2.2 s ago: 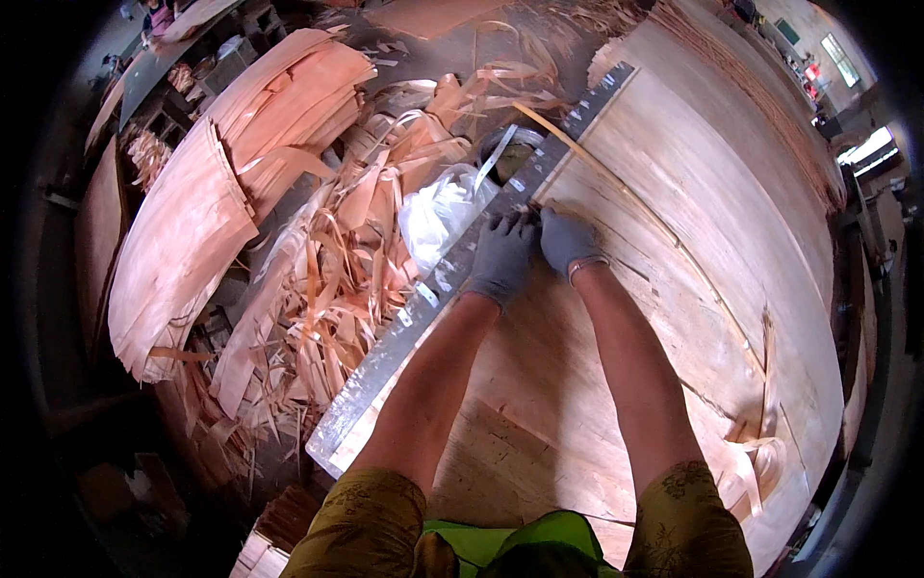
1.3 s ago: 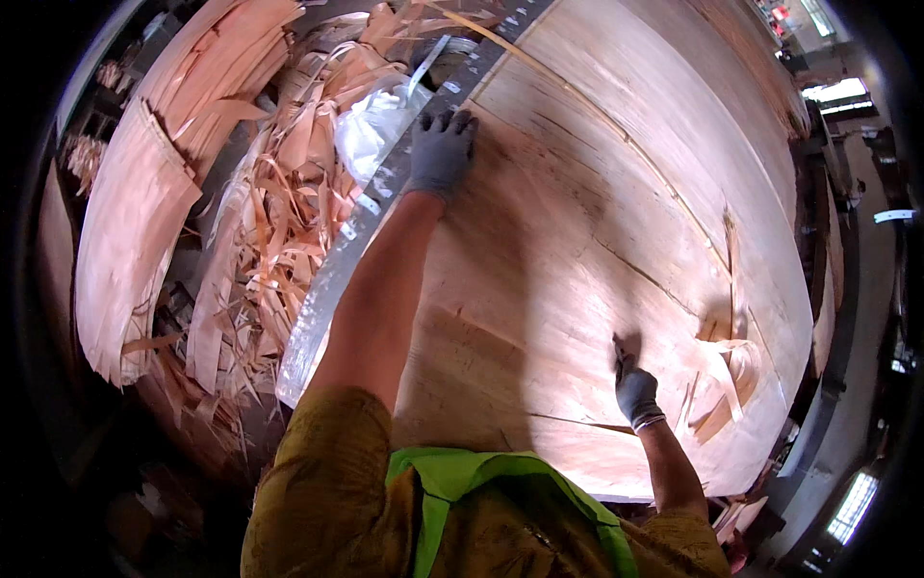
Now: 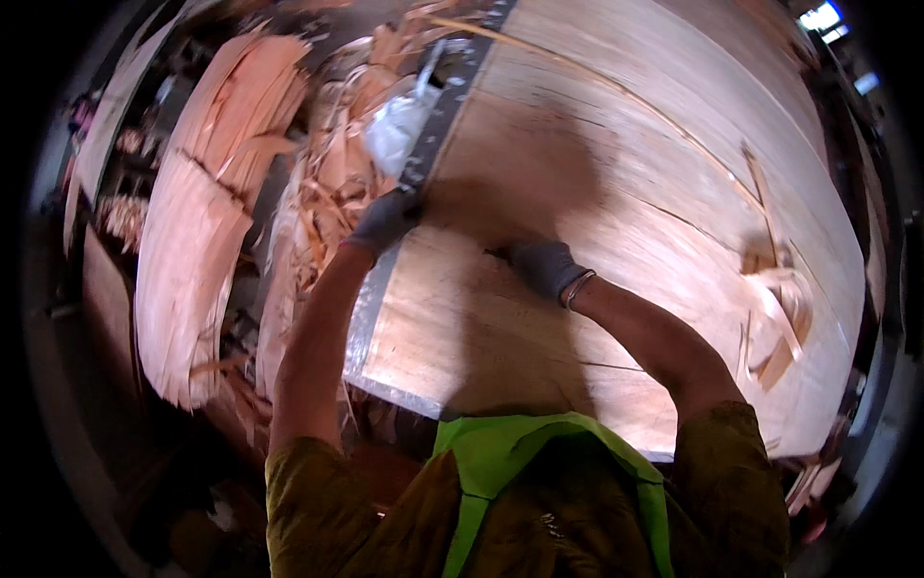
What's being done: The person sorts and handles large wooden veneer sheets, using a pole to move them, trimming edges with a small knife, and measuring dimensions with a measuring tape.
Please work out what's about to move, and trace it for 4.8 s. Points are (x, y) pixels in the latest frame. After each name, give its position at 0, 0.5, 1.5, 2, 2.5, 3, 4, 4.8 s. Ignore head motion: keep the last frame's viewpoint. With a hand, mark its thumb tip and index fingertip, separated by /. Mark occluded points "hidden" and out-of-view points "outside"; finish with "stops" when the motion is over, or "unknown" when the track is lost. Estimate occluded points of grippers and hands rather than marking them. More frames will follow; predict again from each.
small dark knife: (498, 253) (562, 256) (698, 237) (710, 231) hidden hidden (859, 128) (875, 164)
bunch of curled veneer strips: (777, 303) (777, 303) (777, 303) (785, 299) (822, 420) (630, 537) hidden hidden
left hand: (418, 214)/(420, 205) (473, 235)/(472, 231) (471, 236)/(470, 227) (475, 236)/(472, 226) (478, 230)/(471, 226) (463, 220)/(453, 213) (549, 323)/(571, 300) (786, 146)/(780, 108)
right hand: (507, 256)/(509, 255) (583, 263)/(584, 257) (700, 254)/(707, 242) (723, 244)/(726, 238) (814, 508)/(815, 510) (605, 515)/(599, 516) (854, 129)/(859, 121) (856, 138)/(845, 145)

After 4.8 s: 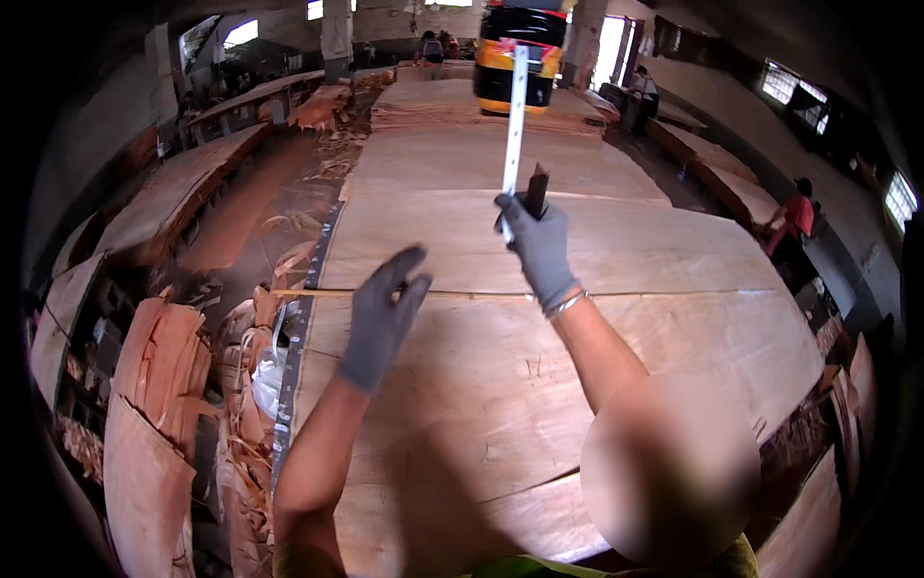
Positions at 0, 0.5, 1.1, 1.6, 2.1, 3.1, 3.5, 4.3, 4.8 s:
small dark knife: (537, 191) (602, 456) (716, 518) (709, 577) (756, 565) (720, 479) (707, 511) (701, 470) (752, 521)
white tape strip: (513, 159) (551, 396) (696, 525) (729, 563) (761, 551) (710, 478) (701, 529) (685, 476) (735, 508)
left hand: (423, 279)/(416, 255) (567, 213)/(573, 185) (708, 518)/(711, 512) (699, 527)/(716, 498) (717, 506)/(722, 504) (700, 475)/(711, 466) (696, 477)/(706, 467) (672, 467)/(681, 459) (638, 420)/(645, 414)
right hand: (501, 198)/(501, 214) (586, 464)/(580, 469) (705, 534)/(712, 515) (715, 577)/(716, 572) (750, 563)/(749, 564) (711, 482)/(707, 487) (706, 506)/(700, 509) (685, 484)/(683, 488) (731, 522)/(728, 522)

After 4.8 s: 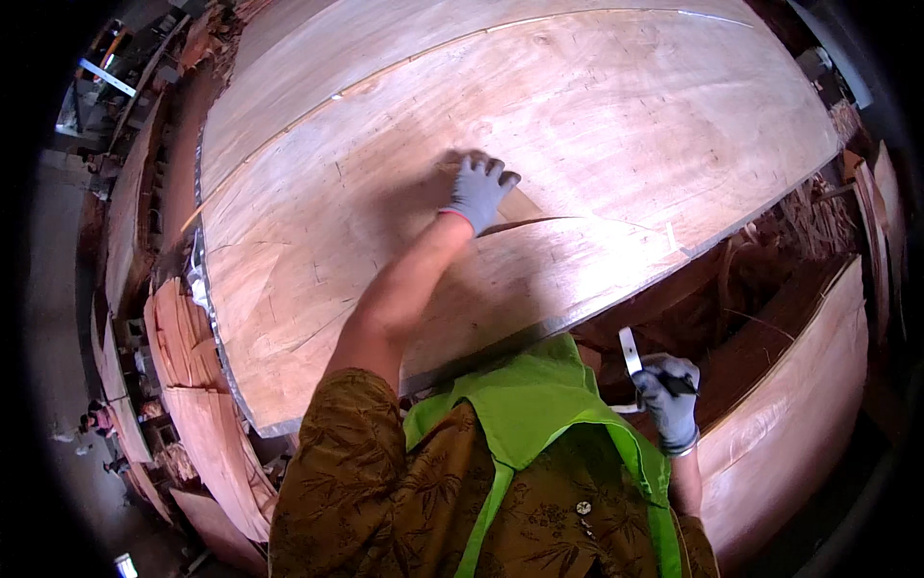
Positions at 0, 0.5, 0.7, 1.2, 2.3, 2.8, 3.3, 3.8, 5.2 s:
small dark knife: (679, 384) (614, 360) (547, 336) (382, 350) (378, 348) (333, 344) (375, 286) (410, 306) (496, 223)
short flat veneer scrap: (505, 202) (419, 175) (391, 364) (366, 422) hidden hidden hidden hidden hidden
white tape strip: (631, 355) (570, 353) (502, 347) (415, 375) (369, 369) (330, 360) (366, 315) (390, 312) (473, 246)
left hand: (506, 187)/(519, 176) (410, 205)/(414, 192) (387, 385)/(385, 372) (408, 411)/(393, 400) (340, 379)/(328, 362) (326, 368)/(319, 346) (352, 331)/(352, 310) (353, 325)/(357, 302) (439, 262)/(442, 239)
right hand: (635, 375)/(633, 372) (573, 366)/(573, 365) (519, 358)/(516, 359) (390, 374)/(394, 371) (372, 369)/(378, 372) (324, 361)/(327, 337) (369, 311)/(373, 294) (396, 314)/(399, 323) (479, 239)/(491, 237)

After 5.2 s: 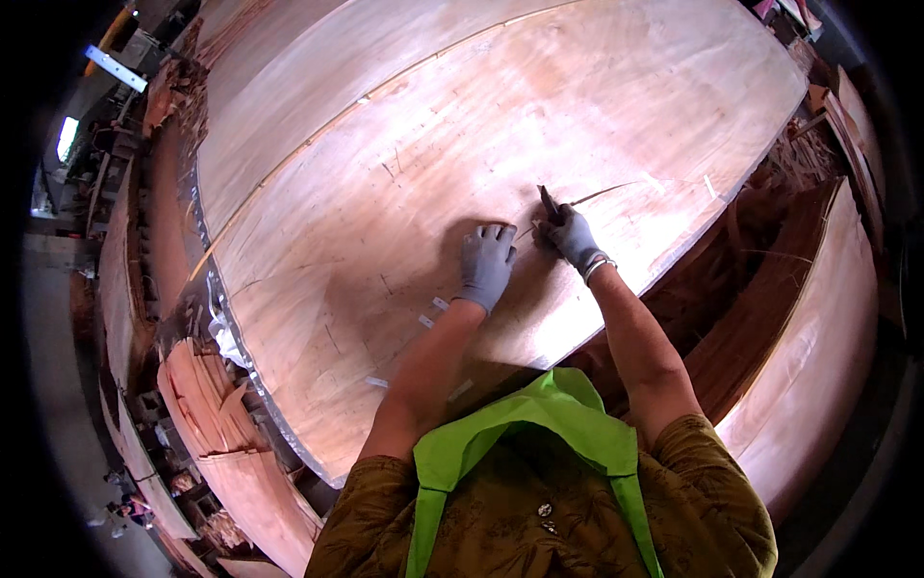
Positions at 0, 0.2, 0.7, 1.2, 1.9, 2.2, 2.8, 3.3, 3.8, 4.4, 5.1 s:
small dark knife: (549, 204) (530, 205) (537, 212) (219, 13) (388, 245) (495, 233) (367, 402) (301, 375) (322, 365) (338, 367) (362, 294)
white tape strip: (115, 68) (115, 68) (115, 68) (115, 68) (341, 160) (482, 247) (351, 386) (297, 392) (310, 374) (325, 374) (352, 316)
left hand: (509, 251)/(509, 227) (507, 250)/(505, 219) (517, 238)/(521, 219) (390, 330)/(373, 300) (75, 266)/(101, 230) (127, 267)/(155, 270) (286, 418)/(282, 400) (291, 412)/(277, 395) (293, 400)/(291, 383) (321, 359)/(323, 343) (341, 285)/(347, 272)
right hand: (537, 222)/(546, 219) (525, 224)/(535, 216) (532, 217)/(547, 213) (208, 50)/(222, 22) (355, 283)/(360, 285) (480, 255)/(470, 246) (360, 413)/(360, 412) (300, 395)/(300, 381) (323, 382)/(323, 382) (335, 377)/(341, 377) (356, 311)/(359, 319)

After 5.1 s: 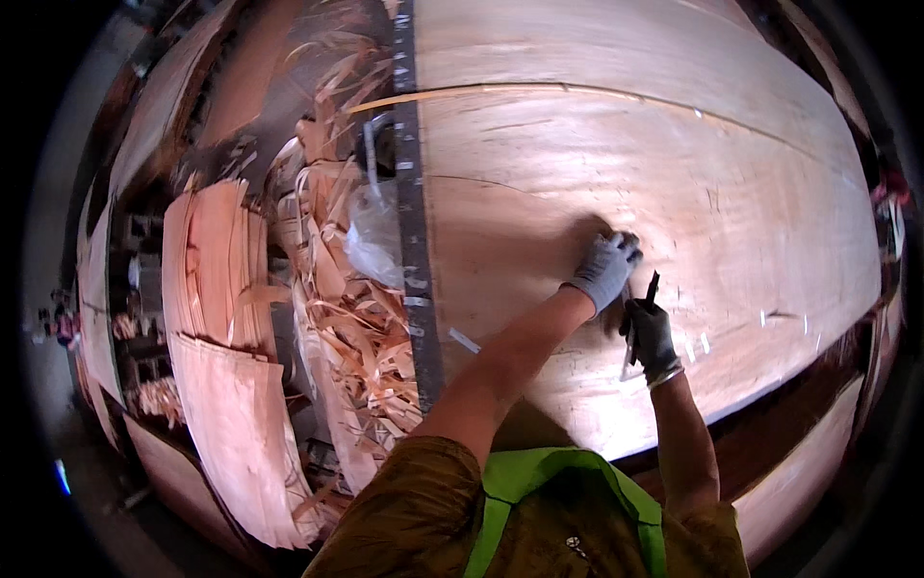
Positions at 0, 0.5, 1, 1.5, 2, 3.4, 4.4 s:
small dark knife: (651, 289) (483, 156) (518, 193) (558, 196) (592, 333) (505, 415) (518, 420)
white tape strip: (630, 303) (467, 176) (500, 203) (544, 215) (567, 309) hidden hidden
left hand: (626, 263)/(636, 254) (440, 192)/(443, 170) (455, 197)/(462, 178) (524, 215)/(535, 204) (549, 341)/(570, 326) (415, 426)/(412, 401) (298, 159)/(308, 153)
right hand: (629, 299)/(623, 307) (463, 177)/(471, 170) (503, 208)/(501, 218) (539, 219)/(541, 230) (575, 344)/(581, 347) (493, 425)/(491, 429) (505, 411)/(494, 419)

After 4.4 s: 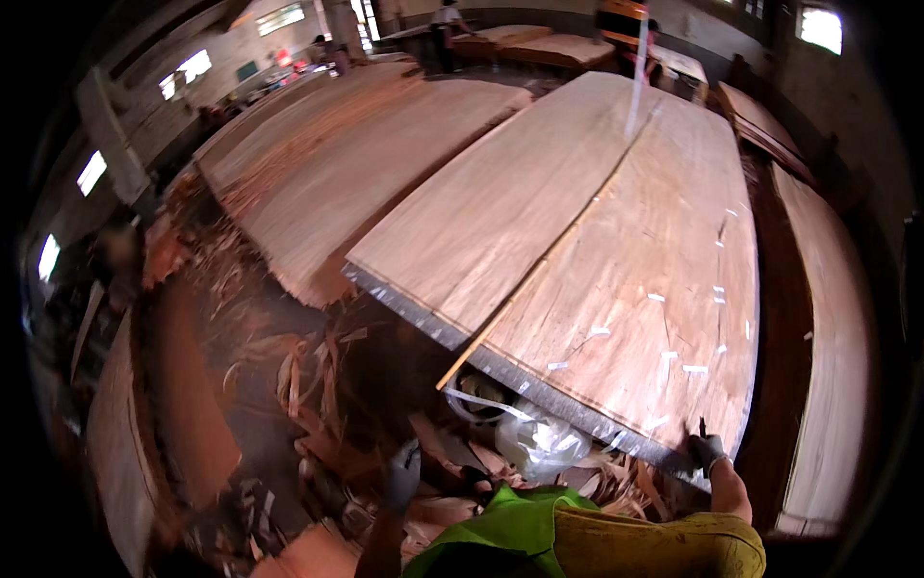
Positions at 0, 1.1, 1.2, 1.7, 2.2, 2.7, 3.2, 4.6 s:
small dark knife: (702, 429) (495, 388) hidden hidden hidden hidden hidden hidden
large wooden veneer sheet: (606, 246) (577, 218) (570, 206) (615, 232) (629, 232) (619, 266) (669, 275) (807, 359)
long thin bamboo pole: (585, 211) (562, 211) (543, 199) (434, 320) (430, 329) (427, 338) hidden hidden
left hand: (416, 454)/(416, 444) (375, 266)/(362, 256) (366, 265)/(361, 263) (532, 268)/(535, 260) (495, 329)/(505, 327) (402, 337)/(416, 344) (426, 391)/(430, 402) (712, 488)/(714, 481)
right hand: (692, 435)/(692, 447) (481, 380)/(479, 384) (465, 385)/(463, 386) (418, 352)/(422, 351) (420, 344)/(424, 335) (449, 286)/(457, 304) (531, 314)/(541, 330) unknown

